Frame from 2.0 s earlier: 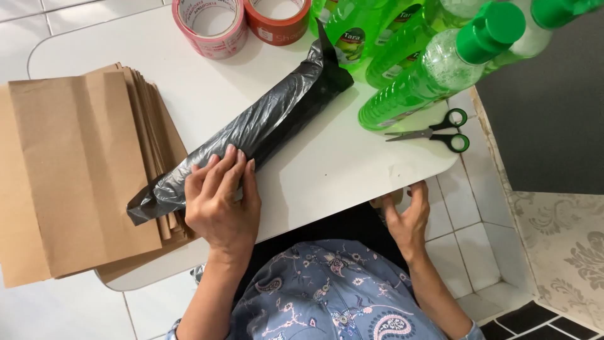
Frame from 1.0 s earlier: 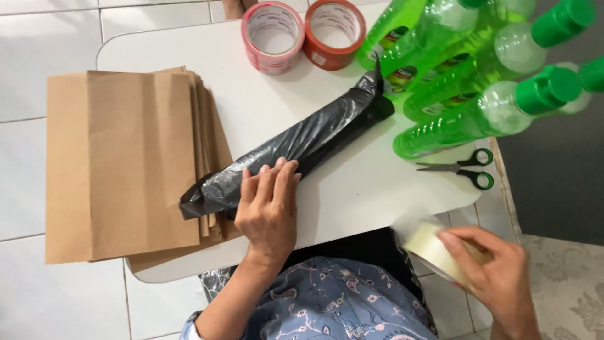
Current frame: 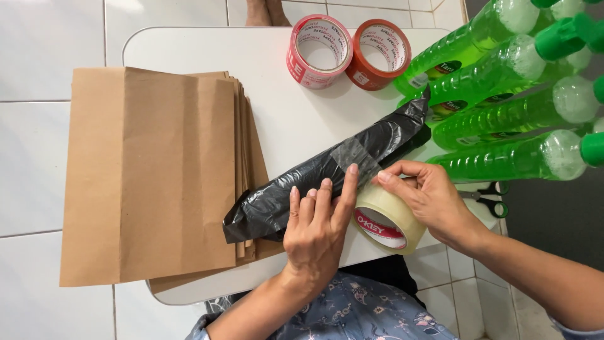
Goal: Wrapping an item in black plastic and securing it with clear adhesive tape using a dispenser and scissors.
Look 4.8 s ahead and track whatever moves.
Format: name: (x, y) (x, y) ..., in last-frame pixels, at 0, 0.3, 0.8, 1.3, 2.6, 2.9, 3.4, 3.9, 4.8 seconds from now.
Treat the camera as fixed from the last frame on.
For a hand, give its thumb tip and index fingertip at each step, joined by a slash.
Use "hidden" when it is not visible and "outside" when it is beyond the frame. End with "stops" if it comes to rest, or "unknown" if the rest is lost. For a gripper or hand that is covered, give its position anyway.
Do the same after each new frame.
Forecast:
clear yellowish tape roll: (389, 217) (387, 221) (386, 221) (386, 225) (404, 240) (401, 238) (399, 241) (394, 244) (393, 228)
left hand: (320, 192)/(351, 168) (326, 189)/(351, 156) (331, 193)/(340, 158) (330, 192)/(339, 159) (330, 195)/(339, 161) (331, 196)/(342, 163) (327, 201)/(342, 164) (356, 195)/(330, 163) (361, 192)/(325, 194)
right hand: (382, 178)/(372, 185) (380, 181)/(372, 186) (377, 178)/(372, 186) (385, 197)/(376, 176) (399, 222)/(380, 201) (396, 221)/(377, 200) (392, 230)/(374, 206) (383, 220)/(372, 206) (325, 158)/(331, 159)

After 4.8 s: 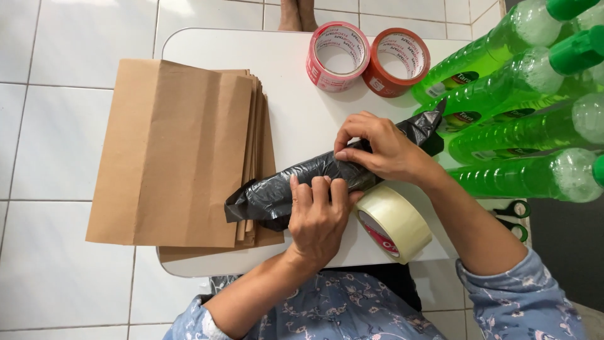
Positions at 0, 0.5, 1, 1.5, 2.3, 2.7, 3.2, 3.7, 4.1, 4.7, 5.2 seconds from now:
long package wrapped in black plastic: (334, 173) (335, 173) (337, 170) (343, 171) (346, 161) (340, 158) (357, 173) stops
clear yellowish tape roll: (393, 224) (393, 224) (393, 224) (392, 222) (389, 230) (383, 232) (394, 236) (391, 239) (384, 240) (384, 244) (382, 248)
black and green scissors: (505, 217) (505, 217) (505, 217) (505, 217) (505, 217) (505, 217) (505, 217) (476, 230) (470, 233) (455, 238) (430, 211)
left hand: (367, 189)/(334, 190) (367, 189)/(328, 190) (366, 190)/(333, 155) (350, 187)/(332, 144) (340, 189)/(368, 148) (329, 208)/(379, 150) (392, 244)/(349, 202) (407, 260)/(356, 196) (407, 266)/(360, 194) (402, 268)/(358, 188) (401, 272)/(361, 194)
right hand: (336, 156)/(341, 158) (333, 151)/(341, 152) (331, 142)/(353, 125) (382, 245)/(395, 204) (391, 248)/(384, 212) (354, 245)/(387, 213) (511, 253)/(509, 240) (499, 261)/(493, 232) (502, 254)/(485, 222) (478, 267)/(466, 236) (450, 245)/(469, 233)

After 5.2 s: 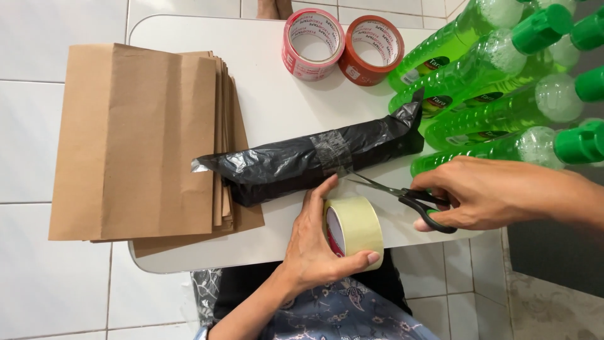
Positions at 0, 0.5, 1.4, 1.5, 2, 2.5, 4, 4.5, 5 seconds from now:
clear yellowish tape roll: (353, 232) (349, 228) (353, 231) (354, 232) (354, 241) (351, 250) (331, 267) (338, 258) (326, 239)
black and green scissors: (404, 195) (395, 204) (386, 199) (387, 199) (396, 201) (409, 192) (422, 210) stops
left hand: (372, 256)/(334, 180) (367, 257)/(334, 179) (370, 263)/(337, 178) (371, 264)/(338, 179) (368, 265)/(336, 183) (364, 272)/(339, 188) (356, 290)/(292, 183) (343, 269)/(349, 288) (352, 255)/(346, 281)
right hand: (421, 227)/(440, 216) (415, 233)/(387, 207) (403, 224)/(385, 200) (405, 223)/(387, 200) (426, 219)/(404, 196) (440, 216)/(433, 204) (352, 189)/(340, 155) (349, 230)/(323, 205) (327, 256)/(322, 212)

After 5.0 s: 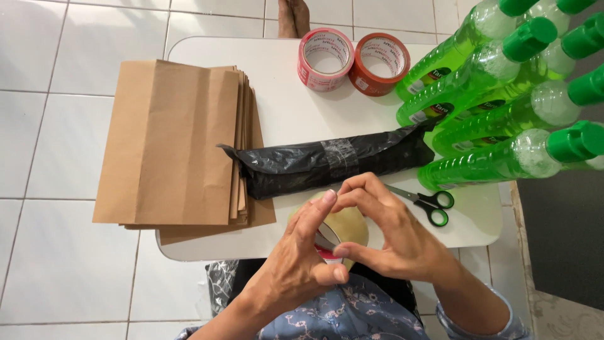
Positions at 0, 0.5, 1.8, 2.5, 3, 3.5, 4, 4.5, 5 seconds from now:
long package wrapped in black plastic: (332, 160) (332, 160) (333, 179) (334, 169) (330, 158) (331, 159) (331, 162) (334, 169) (347, 169)
clear yellowish tape roll: (332, 231) (341, 224) (265, 60) (270, 57) (269, 68) stops
left hand: (360, 255)/(350, 268) (350, 245)/(326, 178) (283, 176)/(241, 102) (304, 193)/(300, 151) (339, 201)/(329, 143) (324, 182)/(327, 142) (343, 207)/(335, 164) (310, 238)/(295, 207) (316, 240)/(294, 199)
right hand: (336, 253)/(331, 213) (347, 235)/(346, 209) (291, 92)/(263, 14) (268, 61)/(247, 49) (340, 193)/(331, 139) (346, 183)/(335, 142) (348, 191)/(327, 136) (342, 190)/(314, 141) (350, 189)/(319, 140)

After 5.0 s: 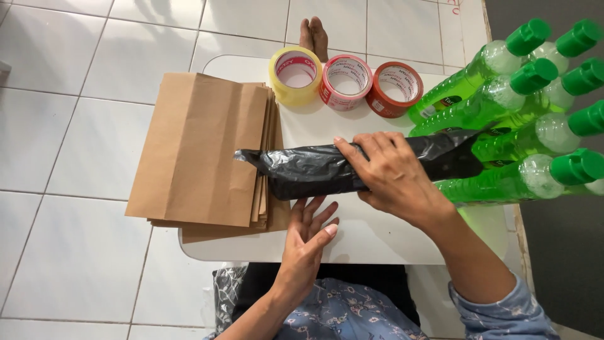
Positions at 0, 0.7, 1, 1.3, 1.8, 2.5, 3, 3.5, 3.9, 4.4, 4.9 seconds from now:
long package wrapped in black plastic: (363, 165) (326, 180) (304, 184) (303, 185) (303, 183) (359, 181) (356, 152) (343, 159) (349, 157) stops
left hand: (332, 229)/(310, 193) (311, 217)/(295, 186) (316, 221)/(294, 197) (335, 224)/(296, 191) (302, 209)/(250, 176) (341, 217)/(313, 192) (340, 138)/(331, 117) (330, 77)/(340, 75) (353, 72)/(352, 75) (369, 77)/(353, 73) (374, 79)/(350, 71)
right hand: (365, 185)/(340, 136) (336, 201)/(323, 147) (312, 195)/(319, 150) (313, 198)/(322, 151) (325, 182)/(375, 137) (394, 136)/(382, 134) (364, 110)/(372, 93) (360, 102)/(367, 94) (382, 50)/(376, 67) (368, 55)/(363, 58) (350, 31)/(362, 46)

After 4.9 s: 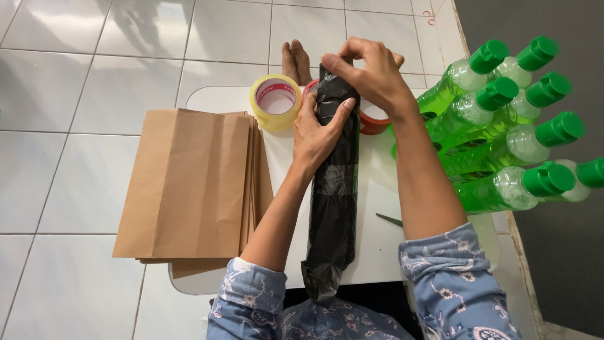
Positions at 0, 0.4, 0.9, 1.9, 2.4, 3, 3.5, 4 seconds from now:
left hand: (350, 105)/(329, 96) (351, 104)/(328, 97) (345, 102)/(327, 100) (336, 106)/(313, 89) (333, 96)/(319, 93) (322, 97)/(323, 110) (321, 97)/(324, 110) (314, 95)/(322, 101)
right hand: (324, 61)/(338, 72) (332, 57)/(332, 67) (354, 63)/(339, 80) (335, 97)/(320, 87) (343, 86)/(335, 61) (353, 80)/(361, 79) (341, 89)/(340, 91) (335, 92)/(328, 100)

